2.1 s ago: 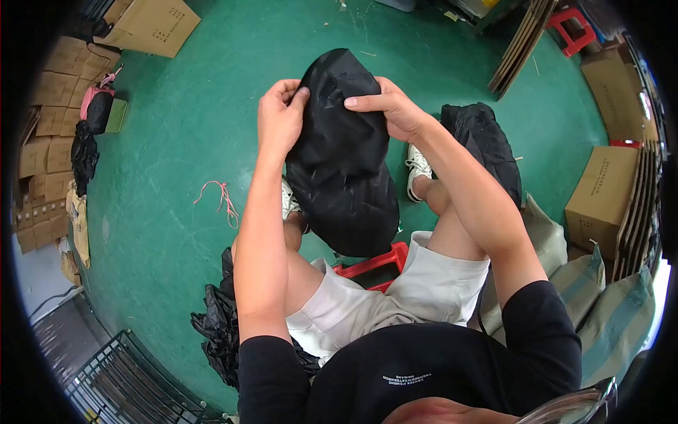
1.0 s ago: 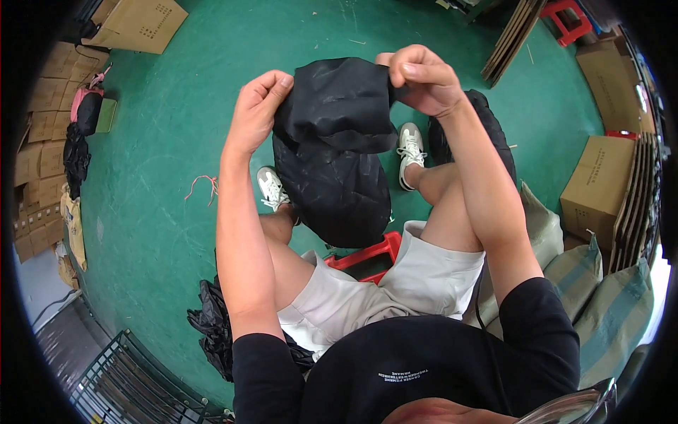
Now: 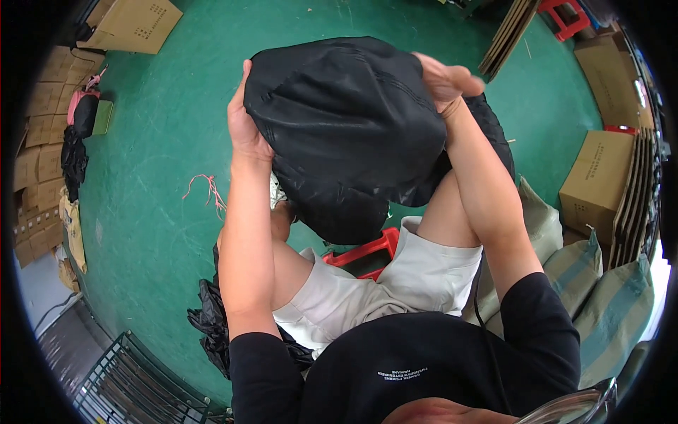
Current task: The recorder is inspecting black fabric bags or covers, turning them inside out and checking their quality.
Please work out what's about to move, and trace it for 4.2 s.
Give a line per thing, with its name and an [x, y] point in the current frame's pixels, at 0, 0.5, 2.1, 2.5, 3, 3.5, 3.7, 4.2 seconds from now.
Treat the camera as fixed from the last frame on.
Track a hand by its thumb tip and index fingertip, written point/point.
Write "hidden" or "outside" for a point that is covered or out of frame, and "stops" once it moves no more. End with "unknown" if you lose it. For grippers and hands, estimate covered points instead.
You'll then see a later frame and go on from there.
black fabric cover: [344, 114] [344, 69] [307, 80] [302, 86] [272, 91] [325, 165] [328, 168] [326, 170]
left hand: [242, 69]/[276, 58] [229, 79]/[256, 52] [248, 94]/[264, 75] [236, 77]/[261, 70] [225, 108]/[237, 106] [294, 190]/[297, 196] [304, 198]/[309, 203] [310, 202]/[316, 210]
right hand: [465, 69]/[382, 60] [463, 26]/[412, 12] [376, 30]/[360, 26] [349, 33]/[340, 34] [315, 60]/[318, 64] [363, 153]/[374, 155] [374, 156]/[384, 159] [378, 171]/[382, 169]

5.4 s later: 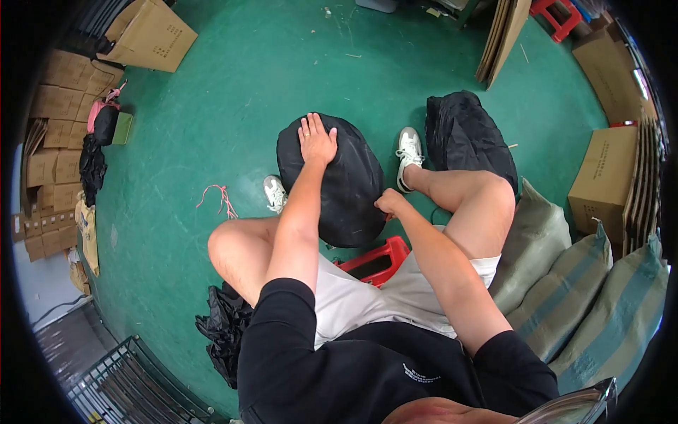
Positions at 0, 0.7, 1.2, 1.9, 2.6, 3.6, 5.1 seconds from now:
black fabric cover: hidden hidden hidden hidden [289, 312] [363, 74] [266, 101]
left hand: [333, 129]/[314, 114] [392, 235]/[384, 212] [231, 287]/[229, 280] [309, 307]/[297, 316] [253, 318]/[257, 309] [328, 123]/[332, 105] [243, 103]/[259, 86]
right hand: [375, 204]/[383, 209] [391, 152]/[401, 150] [428, 122]/[430, 126] [452, 100]/[456, 104] [428, 119]/[432, 121] [342, 58]/[330, 56] [303, 85]/[322, 68]

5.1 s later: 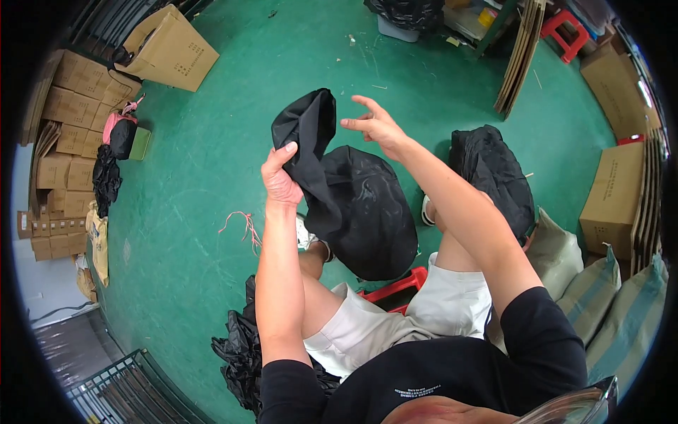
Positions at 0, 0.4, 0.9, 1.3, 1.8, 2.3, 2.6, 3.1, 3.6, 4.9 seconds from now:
black fabric cover: [307, 143] [336, 144] [340, 142] [325, 144] [331, 148] [353, 158] [348, 152] [341, 156] [349, 144] [355, 136]
left hand: [284, 144]/[299, 126] [298, 134]/[302, 123] [281, 136]/[279, 119] [249, 145]/[268, 131] [269, 137]/[293, 130] [295, 138]/[315, 127] [295, 129]/[314, 121] [286, 130]/[306, 135] [267, 129]/[291, 127] [316, 131]/[329, 126]
right hand: [342, 126]/[356, 107] [359, 103]/[348, 98] [368, 105]/[363, 107] [377, 99]/[365, 102] [378, 110]/[369, 107] [380, 113]/[366, 102] [379, 108]/[373, 104] [394, 119]/[387, 113] [401, 98]/[389, 96] [390, 90]/[370, 99]

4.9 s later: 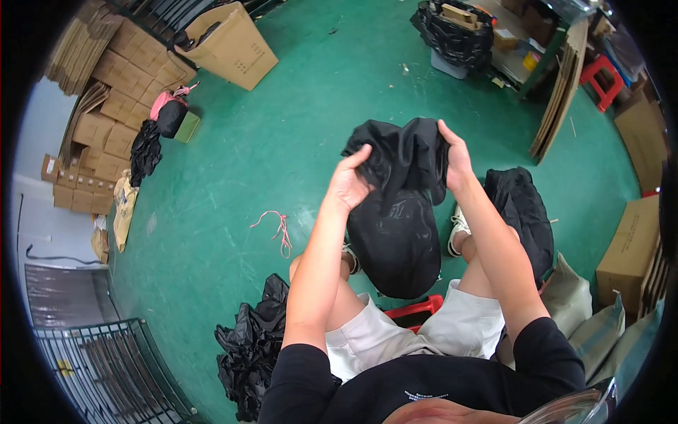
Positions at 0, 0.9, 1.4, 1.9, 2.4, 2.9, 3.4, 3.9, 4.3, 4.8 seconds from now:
black fabric cover: [403, 157] [388, 157] [393, 147] [380, 139] [377, 191] [390, 220] [394, 222] stops
left hand: [369, 146]/[380, 144] [352, 152]/[352, 149] [367, 147]/[365, 139] [324, 127]/[337, 127] [332, 190]/[335, 194] [366, 250]/[362, 257] [377, 256]/[374, 267] [390, 265]/[387, 272] [386, 269]/[384, 277] [399, 275]/[396, 284]
right hand: [438, 121]/[420, 126] [427, 129]/[419, 129] [435, 126]/[424, 127] [423, 115]/[416, 114] [406, 172]/[404, 179] [432, 232]/[432, 237] [426, 241]/[432, 245] [422, 252]/[430, 253] [417, 258]/[428, 251] [416, 264]/[424, 260]

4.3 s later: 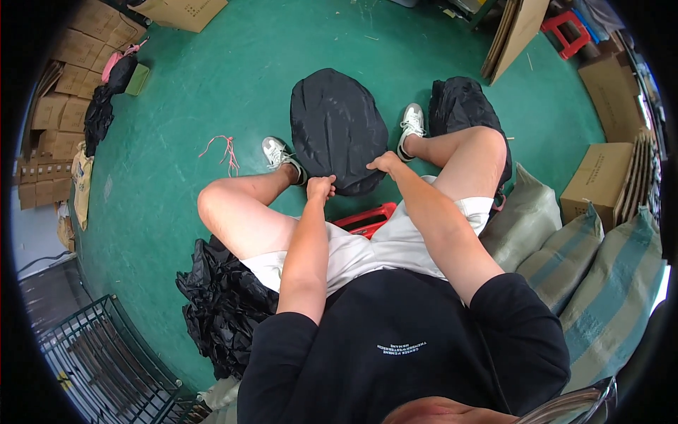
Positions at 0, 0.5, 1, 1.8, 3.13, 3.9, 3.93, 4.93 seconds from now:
left hand: [334, 176]/[333, 184] [348, 181]/[346, 190] [350, 186]/[348, 196] [334, 84]/[313, 72] [364, 163]/[361, 155] [331, 120]/[307, 107] [333, 123]/[307, 110] [212, 188]/[201, 164]
right hand: [366, 166]/[377, 161] [366, 171]/[374, 169] [370, 175]/[373, 181] [367, 187]/[374, 196] [348, 121]/[347, 107] [338, 104]/[349, 85] [340, 106]/[353, 86] [381, 52]/[384, 51]

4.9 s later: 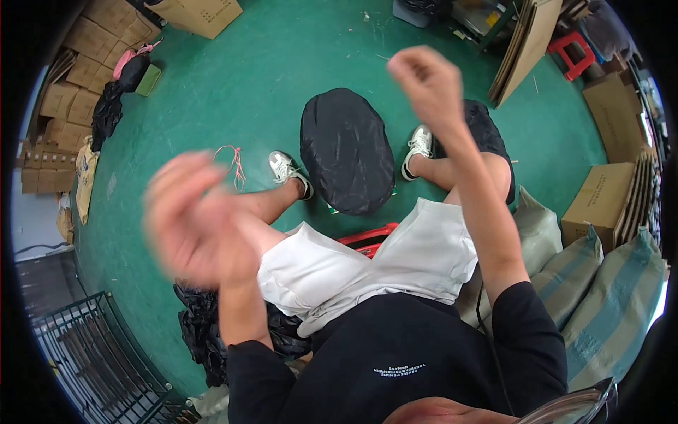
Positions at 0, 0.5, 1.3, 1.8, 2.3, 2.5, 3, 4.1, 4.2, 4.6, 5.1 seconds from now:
black fabric cover: hidden hidden hidden hidden hidden hidden [260, 267] [191, 188] [211, 122] [356, 76] [375, 80]
right hand: [398, 74]/[400, 73] [573, 157]/[583, 119] [514, 143]/[550, 80] [425, 119]/[430, 122] [421, 107]/[431, 112] [430, 107]/[440, 112] [446, 113]/[452, 117] [361, 107]/[362, 112] [347, 92]/[342, 108] [363, 79]/[352, 73] [371, 55]/[359, 59]

